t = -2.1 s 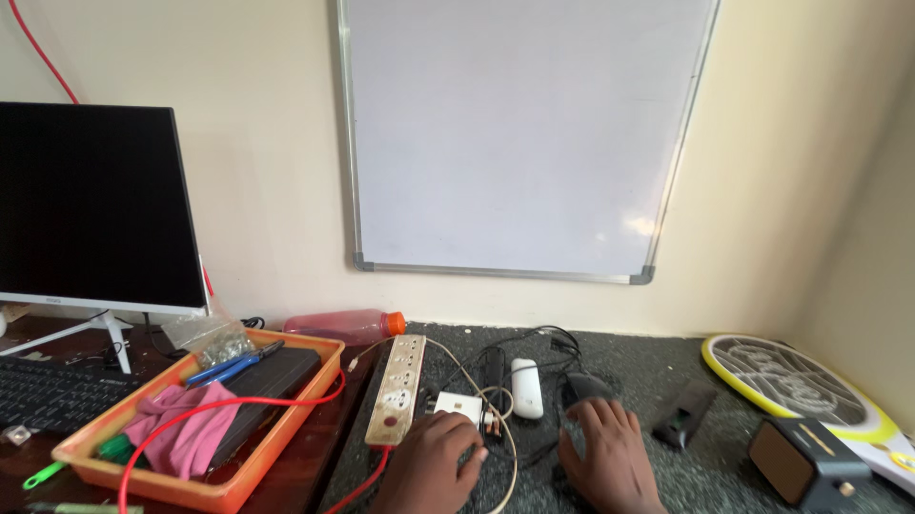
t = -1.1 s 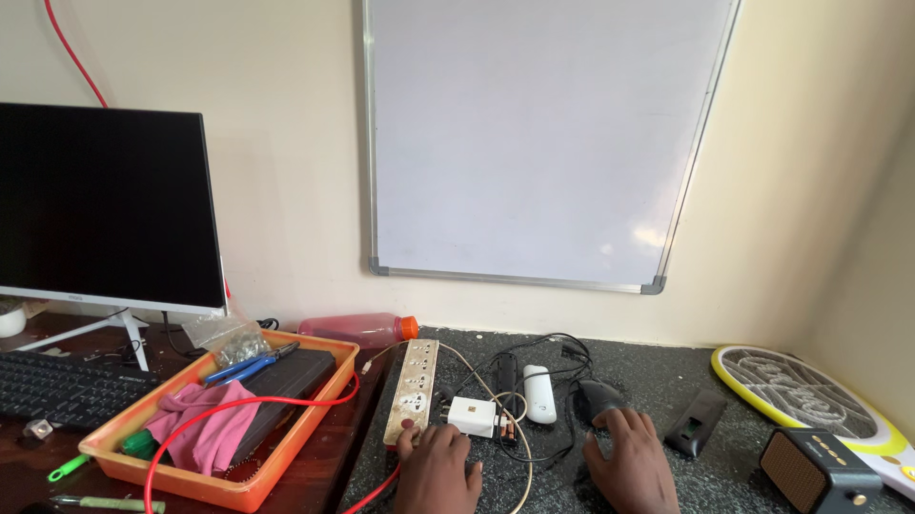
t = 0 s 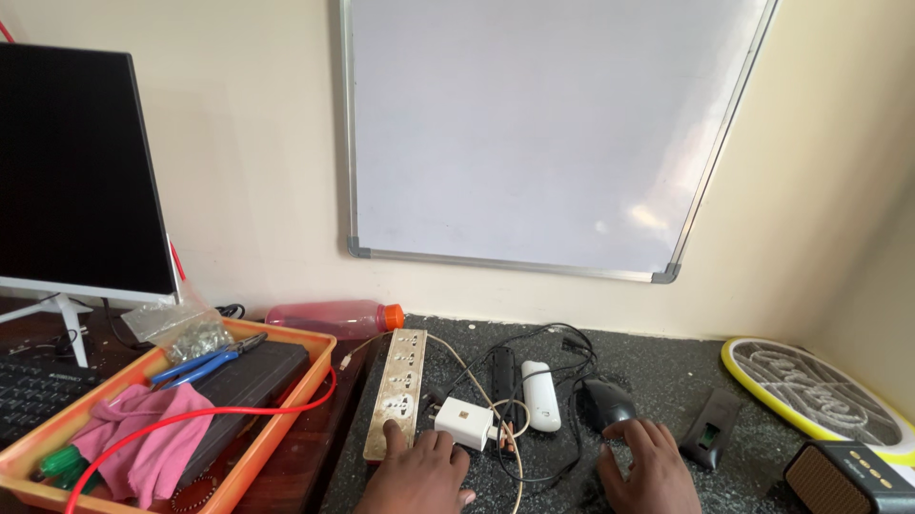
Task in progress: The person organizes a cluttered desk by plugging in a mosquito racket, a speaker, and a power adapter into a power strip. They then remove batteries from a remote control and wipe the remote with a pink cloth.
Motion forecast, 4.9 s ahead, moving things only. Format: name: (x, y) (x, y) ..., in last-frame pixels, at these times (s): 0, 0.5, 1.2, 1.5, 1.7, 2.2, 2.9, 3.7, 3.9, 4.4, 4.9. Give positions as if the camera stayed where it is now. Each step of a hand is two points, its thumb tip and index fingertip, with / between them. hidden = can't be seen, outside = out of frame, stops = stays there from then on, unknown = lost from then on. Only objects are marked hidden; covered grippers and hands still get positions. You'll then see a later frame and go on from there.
white power adapter with cable: (465, 421) (465, 421) (465, 421) (465, 421) (465, 421) (465, 421) (465, 421) (465, 421) (466, 413) (470, 435) (469, 440)
left hand: (471, 498)/(447, 462) (454, 465)/(439, 445) (482, 461)/(473, 441) (467, 501)/(458, 474) (392, 489)/(380, 468) outside outside (429, 420)/(410, 389) (425, 419)/(408, 381) stops
right hand: (608, 453)/(612, 438) (520, 408)/(524, 391) (460, 392)/(464, 385) (462, 392)/(467, 387) (460, 391)/(465, 386) (463, 386)/(468, 383) (465, 386)/(468, 383) (462, 397)/(461, 375) (442, 428)/(448, 386) (439, 424)/(450, 414) (446, 411)/(454, 401)

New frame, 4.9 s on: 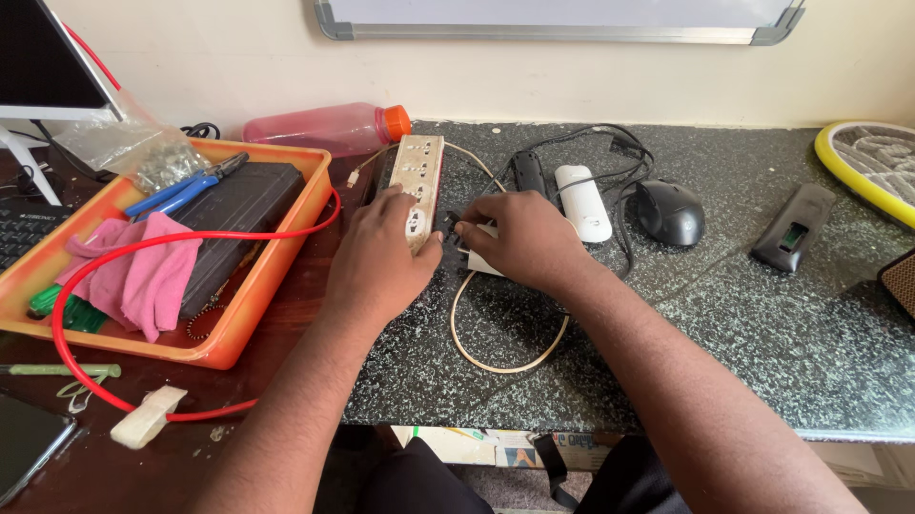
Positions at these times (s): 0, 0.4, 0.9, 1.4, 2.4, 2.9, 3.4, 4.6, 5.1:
black power cord: (626, 154) (626, 154) (626, 154) (621, 153) (626, 145) (607, 150) (601, 147) (582, 151) (575, 150)
white and red power strip: (415, 193) (415, 193) (415, 193) (409, 192) (406, 192) (409, 205) stops
left hand: (434, 241)/(408, 202) (446, 234)/(406, 183) (446, 249)/(404, 212) (442, 247)/(401, 204) (441, 242)/(399, 194) (440, 238)/(399, 193) (383, 202)/(381, 166) (383, 211)/(374, 186) (370, 208)/(380, 178)
right hand: (460, 233)/(470, 223) (459, 233)/(470, 225) (458, 233)/(466, 223) (470, 214)/(460, 198) (458, 192)/(450, 183) (440, 199)/(421, 194) (434, 203)/(417, 204) (439, 210)/(398, 208) (582, 162)/(586, 156)

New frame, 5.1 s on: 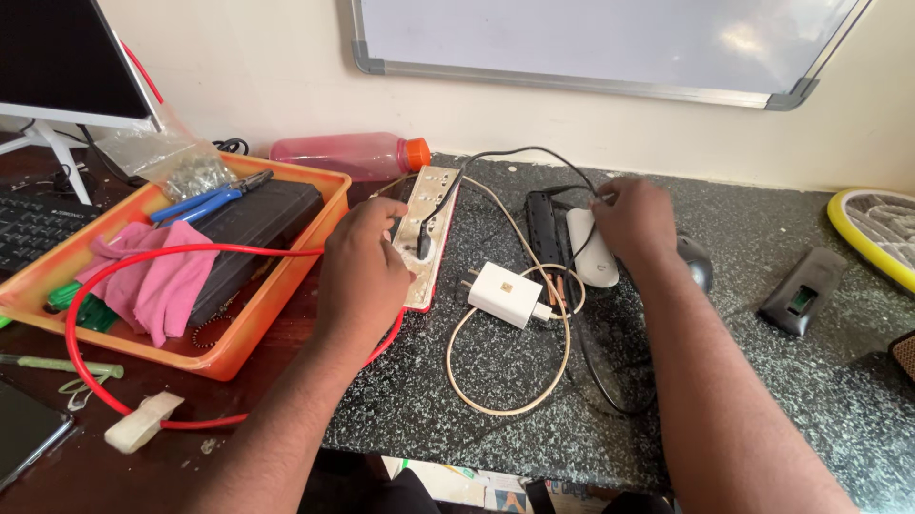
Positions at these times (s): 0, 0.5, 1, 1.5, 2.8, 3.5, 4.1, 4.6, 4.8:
black power cord: (589, 193) (585, 196) (579, 199) (578, 200) (646, 401) (680, 373) (674, 340) (677, 333) (678, 326)
left hand: (387, 236)/(400, 207) (440, 299)/(387, 269) (450, 258)/(404, 278) (448, 291)/(397, 253) (504, 290)/(497, 256) (642, 159)/(640, 160) (606, 167)/(618, 161) (620, 137)/(639, 127) (632, 137)/(650, 127)
right hand: (596, 206)/(600, 201) (606, 187)/(605, 181) (599, 187)/(599, 184) (588, 186)/(591, 181) (744, 103)/(740, 86) (634, 184)/(623, 190) (607, 203)/(606, 211) (635, 156)/(640, 147) (643, 148)/(654, 119)

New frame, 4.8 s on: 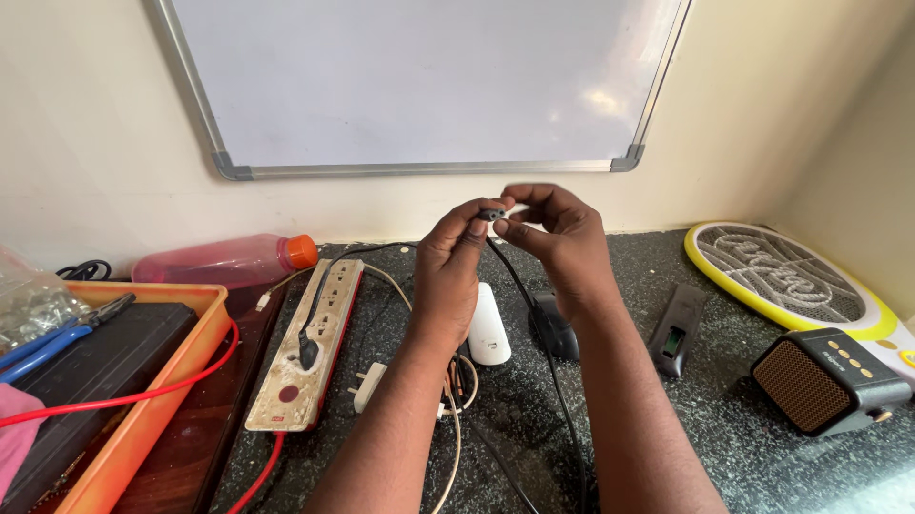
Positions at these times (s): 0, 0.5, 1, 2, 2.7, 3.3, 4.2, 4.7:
yellow and white mosquito racket: (829, 311) (829, 311) (829, 311) (829, 311) (829, 311) (823, 318) (710, 247) (715, 238)
black power cord: (558, 393) (487, 338) (504, 418) (502, 430) (507, 429) (512, 433) (503, 431) (506, 428)
black and gold cube speaker: (828, 381) (828, 381) (828, 381) (640, 346) (612, 325) stops
left hand: (485, 218)/(500, 207) (499, 223)/(520, 232) (527, 234)/(537, 244) (525, 250)/(538, 258) (539, 262)/(545, 272) (543, 261)/(550, 268) (559, 268)/(559, 260) (573, 273)/(564, 258)
right hand: (498, 226)/(505, 198) (519, 186)/(511, 214) (772, 184)/(785, 181) (619, 379)/(659, 310) outside (910, 381)/(845, 388) (673, 213)/(653, 216) (677, 218)/(657, 220)

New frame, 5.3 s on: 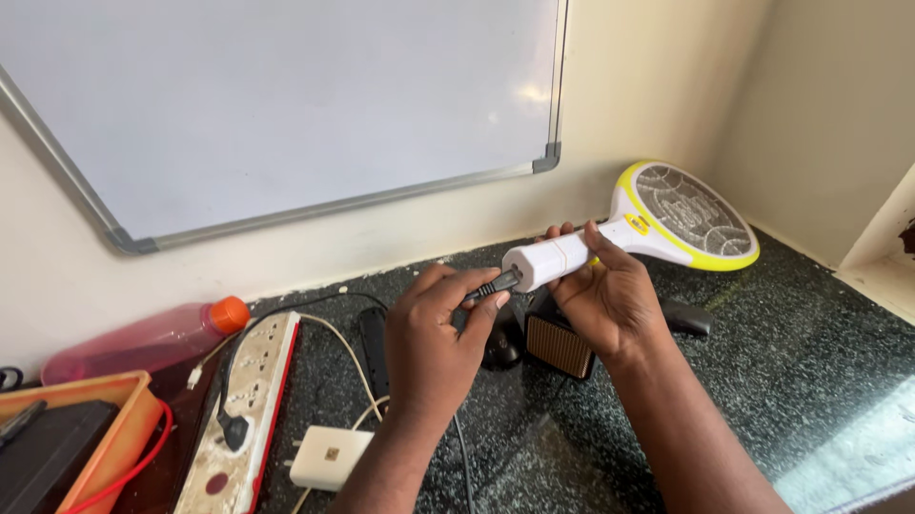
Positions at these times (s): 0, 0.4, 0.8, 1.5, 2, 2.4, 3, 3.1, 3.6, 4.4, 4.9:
yellow and white mosquito racket: (643, 231) (641, 229) (632, 237) (622, 245) (639, 241) (644, 238) (657, 232) (655, 226) (704, 244) (795, 301) (807, 295)
black power cord: (463, 457) (463, 445) (467, 467) (475, 502) (479, 494) (481, 490) (491, 483) (493, 480) (542, 483) outside outside
left hand: (501, 299)/(493, 276) (496, 292)/(488, 271) (498, 291)/(488, 271) (494, 291)/(489, 276) (496, 294)/(486, 276) (490, 291)/(482, 275) (514, 295)/(501, 279) (530, 302)/(514, 278) (609, 377)/(600, 345) (600, 443)/(580, 407) (584, 445)/(566, 404)
right hand: (595, 225)/(584, 226) (589, 226)/(582, 225) (583, 227)/(580, 226) (578, 226)/(574, 228) (580, 228)/(575, 226) (577, 232)/(571, 229) (591, 225)/(585, 225) (599, 223)/(593, 222) (660, 240)/(648, 233) (880, 394)/(877, 341) (906, 378)/outside

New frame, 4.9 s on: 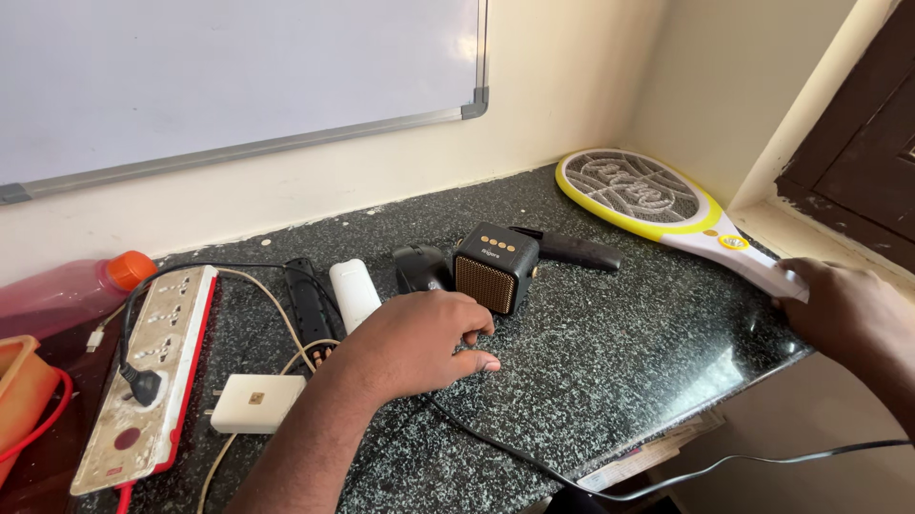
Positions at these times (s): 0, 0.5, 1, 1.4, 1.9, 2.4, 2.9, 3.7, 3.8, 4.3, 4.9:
yellow and white mosquito racket: (691, 226) (663, 226) (663, 226) (663, 226) (663, 226) (663, 226) (663, 226) (663, 226) (663, 226) (746, 140) (655, 3)
black power cord: (550, 475) (550, 475) (527, 461) (462, 222) (425, 234) (396, 234) (410, 234) (560, 291) stops
left hand: (495, 374)/(482, 340) (485, 397)/(470, 369) (474, 423)/(468, 382) (421, 331)/(420, 266) (342, 273)/(326, 275) (304, 263)/(292, 278) (295, 258)/(256, 259) (362, 278)/(323, 270) (362, 279)/(324, 270) (360, 276)/(325, 265) (368, 290)/(336, 278)
right hand: (774, 303)/(788, 270) (785, 325)/(793, 325) (611, 478)/(612, 462) (666, 198)/(665, 204) (593, 227)/(594, 223) (513, 220)/(523, 213) (541, 298)/(524, 280) (775, 340)/(782, 274) (795, 354)/(790, 276) (845, 154)/(874, 127) outside

